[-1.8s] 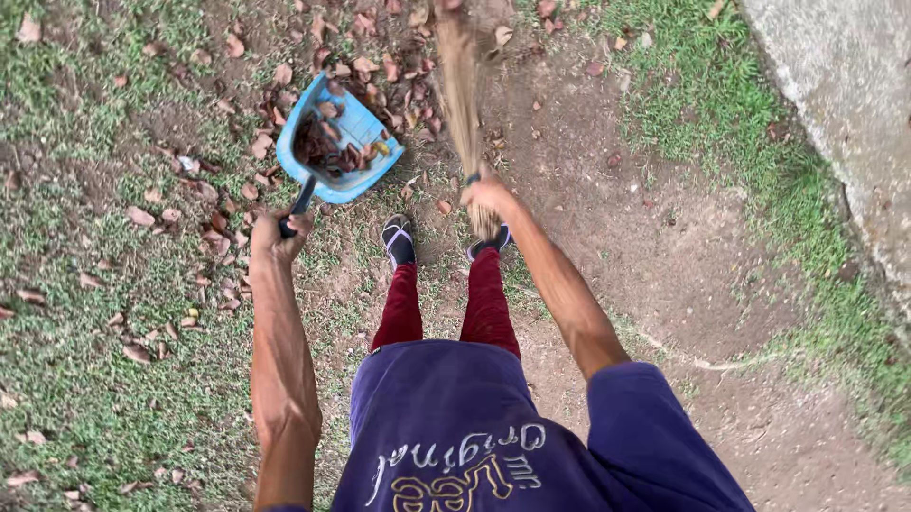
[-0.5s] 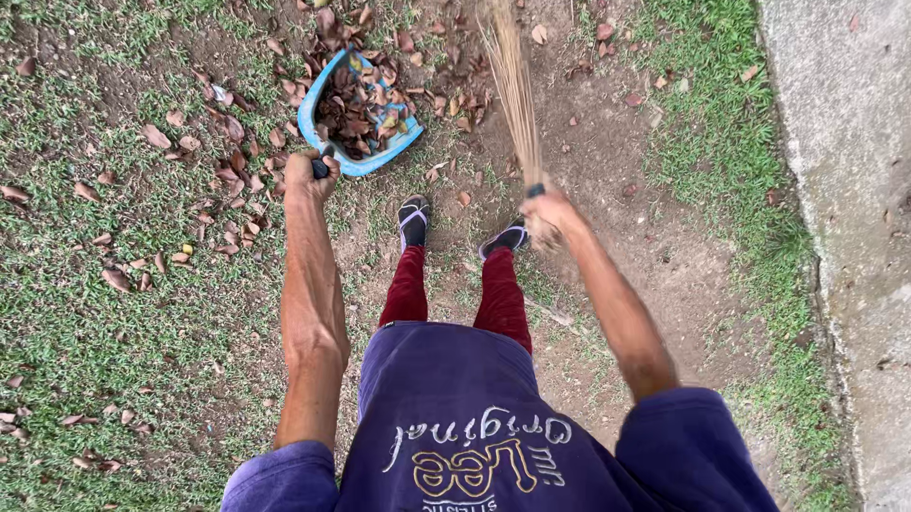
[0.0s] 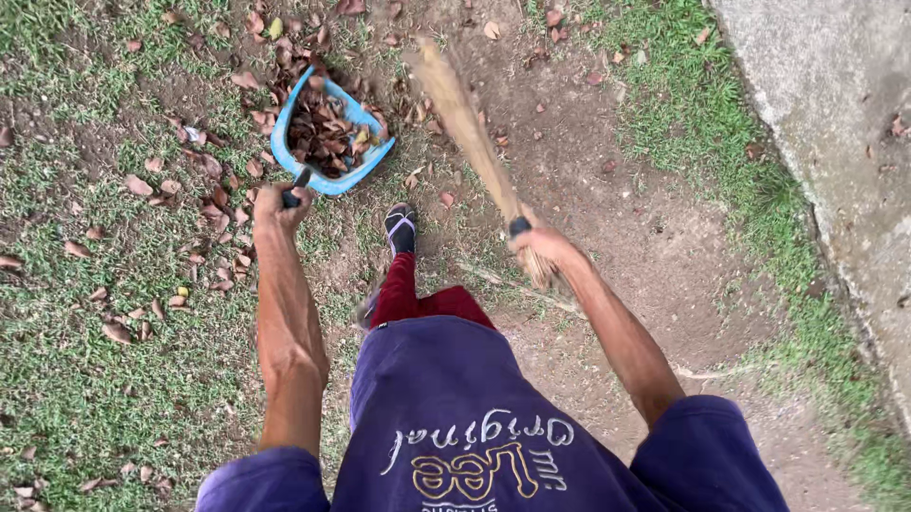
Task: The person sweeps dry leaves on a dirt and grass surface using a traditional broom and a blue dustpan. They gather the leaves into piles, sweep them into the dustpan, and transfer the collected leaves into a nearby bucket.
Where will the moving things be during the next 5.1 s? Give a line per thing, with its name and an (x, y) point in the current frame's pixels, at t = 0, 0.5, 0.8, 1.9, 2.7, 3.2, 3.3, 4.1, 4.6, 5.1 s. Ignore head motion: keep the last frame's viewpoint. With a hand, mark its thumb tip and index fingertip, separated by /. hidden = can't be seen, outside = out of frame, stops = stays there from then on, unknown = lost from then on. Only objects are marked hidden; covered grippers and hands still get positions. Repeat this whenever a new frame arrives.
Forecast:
blue long-handled dustpan: (330, 135) (323, 178) (322, 177) (195, 142) (145, 133) (139, 144) (140, 145) (262, 159) (538, 303) (679, 463)
straw stick broom: (481, 156) (424, 207) (512, 204) (390, 194) (317, 110) (259, 137) (273, 109) (389, 188) (591, 379) outside
left hand: (290, 174)/(295, 176) (274, 199)/(278, 203) (280, 199)/(284, 203) (150, 175)/(154, 180) (76, 163)/(92, 163) (48, 162)/(98, 171) (77, 175)/(108, 181) (234, 267)/(219, 273) (448, 369)/(437, 368) (584, 452)/(579, 445)
right hand: (507, 248)/(511, 208) (472, 311)/(481, 262) (486, 269)/(496, 254) (384, 285)/(406, 253) (316, 205)/(329, 171) (318, 240)/(320, 188) (306, 212)/(315, 169) (376, 314)/(392, 278) (515, 423)/(526, 406) outside/(601, 502)

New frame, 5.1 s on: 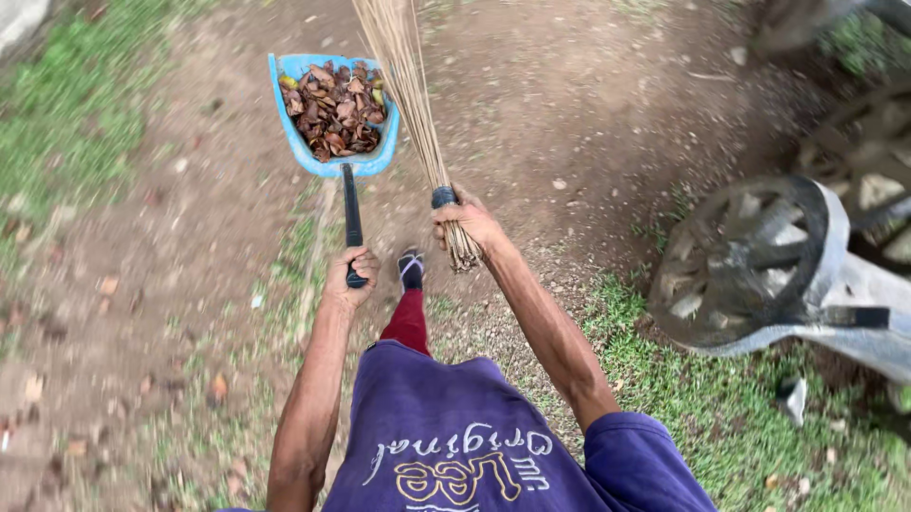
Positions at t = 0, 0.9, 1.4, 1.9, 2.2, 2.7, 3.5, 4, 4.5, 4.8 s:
blue long-handled dustpan: (336, 119) outside outside outside outside outside outside outside outside outside
straw stick broom: (417, 111) outside outside outside outside outside outside outside outside outside
left hand: (365, 241)/(358, 249) (533, 32)/(528, 34) outside outside outside outside outside outside outside outside
right hand: (434, 214)/(438, 188) (614, 24)/(618, 19) outside outside outside outside outside outside outside outside

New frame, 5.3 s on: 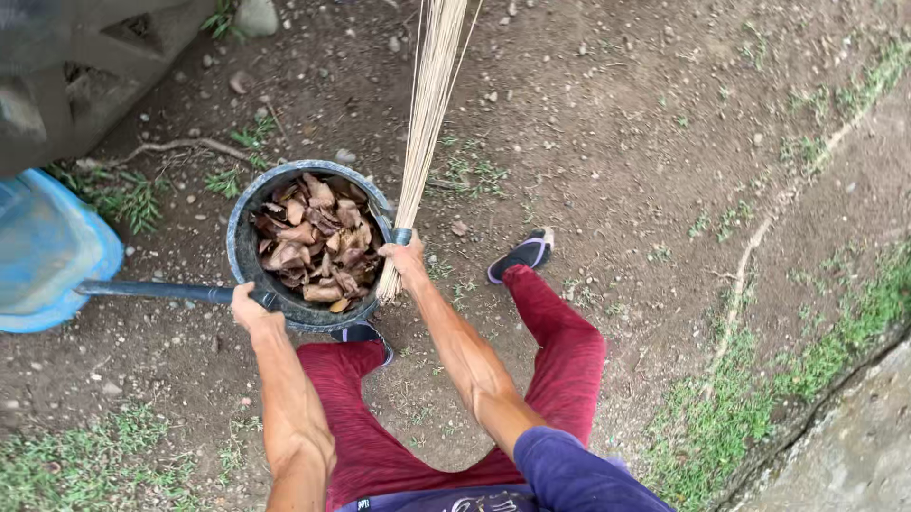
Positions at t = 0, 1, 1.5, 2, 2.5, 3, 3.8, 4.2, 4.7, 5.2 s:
blue long-handled dustpan: (50, 256) outside outside outside outside outside outside outside outside outside
straw stick broom: (423, 142) outside outside outside outside outside outside outside outside outside
dark round bucket: (312, 245) (849, 58) outside outside outside outside outside outside outside outside
left hand: (247, 272)/(249, 270) (806, 5)/(795, 22) outside outside outside outside outside outside outside outside
right hand: (376, 244)/(393, 224) outside outside outside outside outside outside outside outside outside

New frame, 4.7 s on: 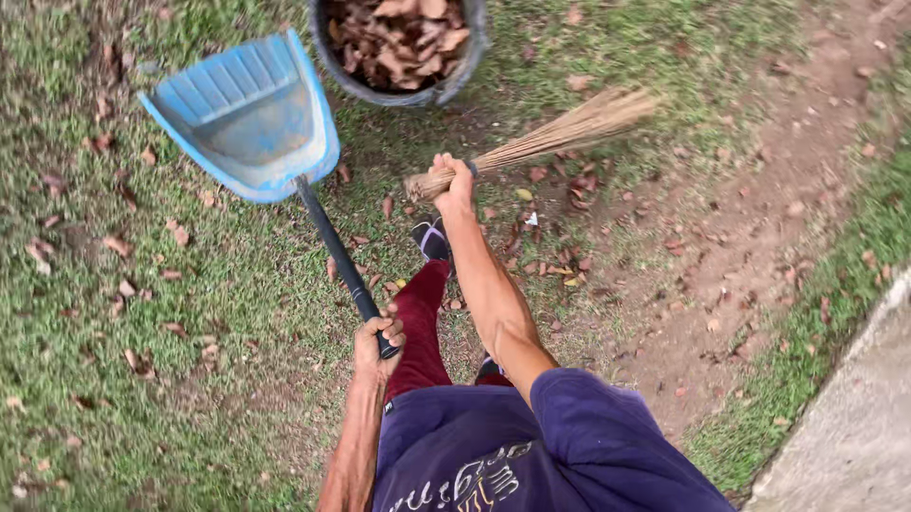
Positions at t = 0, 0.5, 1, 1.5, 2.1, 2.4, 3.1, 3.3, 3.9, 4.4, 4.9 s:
blue long-handled dustpan: (249, 121) (396, 282) (507, 371) (496, 385) (482, 380) (469, 375) (453, 392) (439, 394) (433, 386) stops
straw stick broom: (530, 145) (634, 259) (617, 325) (599, 394) (590, 377) (588, 372) (566, 366) (535, 364) (559, 334) (555, 382) (518, 382)
left hand: (388, 316)/(385, 305) (435, 381)/(446, 369) (501, 391)/(500, 385) (481, 393)/(476, 380) (492, 381)/(490, 370) (492, 379)/(485, 368) (476, 394)/(470, 393) (470, 393)/(464, 395) (446, 389)/(443, 380) stops
right hand: (447, 139)/(448, 144) (589, 281)/(600, 271) (591, 369)/(590, 341) (639, 438)/(622, 401) (599, 402)/(591, 385) (612, 399)/(606, 377) (580, 393)/(572, 366) (544, 388)/(543, 372) (564, 367)/(568, 341) (603, 424)/(587, 381) (551, 414)/(543, 372)

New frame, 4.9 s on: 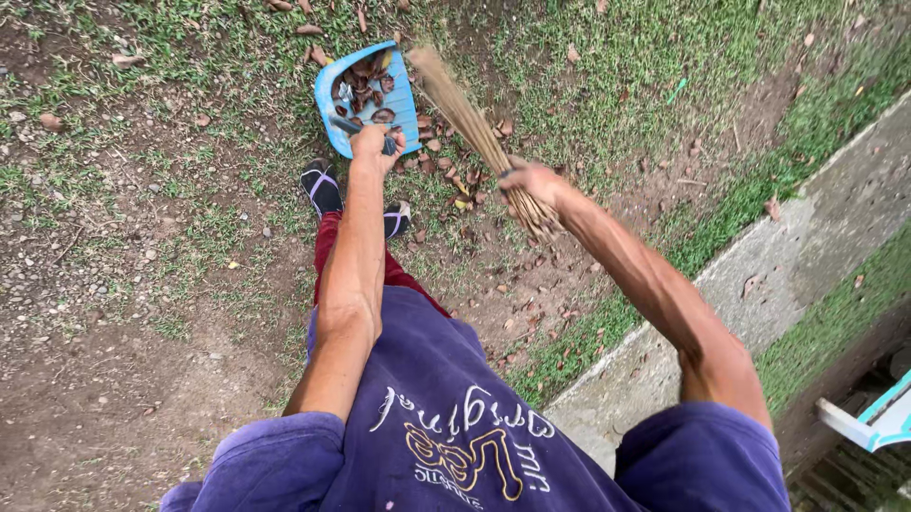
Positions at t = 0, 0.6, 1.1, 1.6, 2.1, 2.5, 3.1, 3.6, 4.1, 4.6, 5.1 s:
blue long-handled dustpan: (366, 100) (291, 92) (220, 80) (210, 77) (201, 67) (199, 68) (202, 73) (217, 81) (287, 77) (322, 28) (312, 22)
straw stick broom: (480, 139) (467, 69) (404, 94) (447, 7) (377, 65) outside (421, 38) (381, 139) (495, 206) (384, 182) (383, 231)
left hand: (389, 111)/(383, 110) (304, 138)/(299, 136) (239, 104)/(233, 104) (203, 89)/(203, 86) (196, 80)/(204, 82) (196, 83)/(198, 84) (194, 90)/(195, 87) (204, 103)/(202, 103) (252, 91)/(251, 91) (315, 36)/(319, 37) (284, 26)/(283, 24)
right hand: (498, 177)/(497, 154) (495, 105)/(488, 87) (414, 142)/(414, 120) (459, 49)/(456, 25) (416, 109)/(409, 70) (392, 28)/(388, 12) (439, 80)/(434, 62) (425, 185)/(418, 161) (505, 230)/(494, 228) (371, 219)/(377, 214) (365, 255)/(361, 249)

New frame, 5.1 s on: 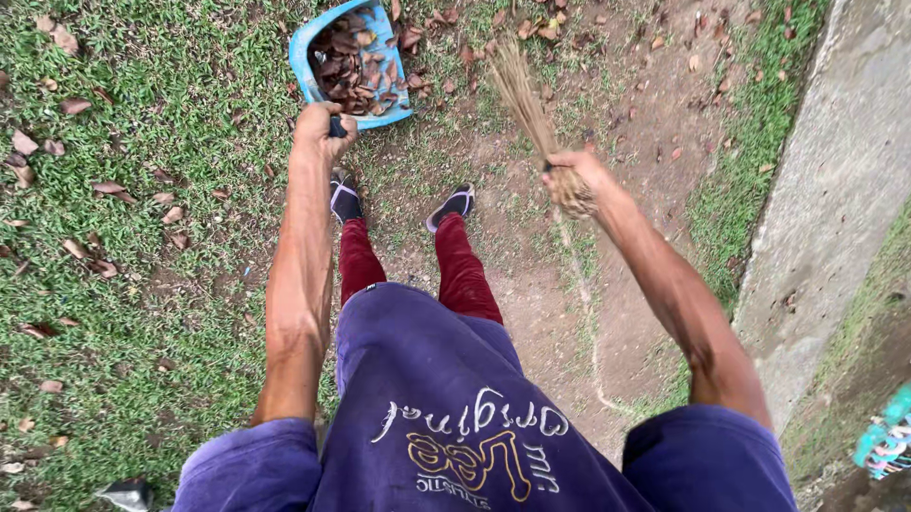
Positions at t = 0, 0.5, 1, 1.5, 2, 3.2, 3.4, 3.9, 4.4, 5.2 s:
blue long-handled dustpan: (350, 64) (324, 74) (306, 71) (291, 71) (281, 66) (278, 70) (267, 75) (263, 84) (255, 85) (235, 88)
straw stick broom: (537, 128) (482, 146) (434, 134) (481, 71) (496, 110) (460, 107) (429, 111) (474, 155) (421, 124) (425, 102)
left hand: (346, 90)/(343, 89) (324, 87)/(334, 87) (309, 72)/(313, 71) (274, 79)/(275, 78) (265, 68)/(267, 68) (261, 87)/(260, 82) (256, 90)/(254, 90) (254, 98)/(251, 95) (245, 104)/(241, 100) (213, 96)/(220, 102)
right hand: (545, 158)/(536, 156) (529, 198)/(513, 181) (469, 180)/(461, 166) (487, 94)/(478, 83) (522, 149)/(517, 130) (485, 142)/(475, 127) (442, 149)/(438, 137) (482, 173)/(477, 177) (459, 163)/(444, 155) (445, 143)/(437, 121)

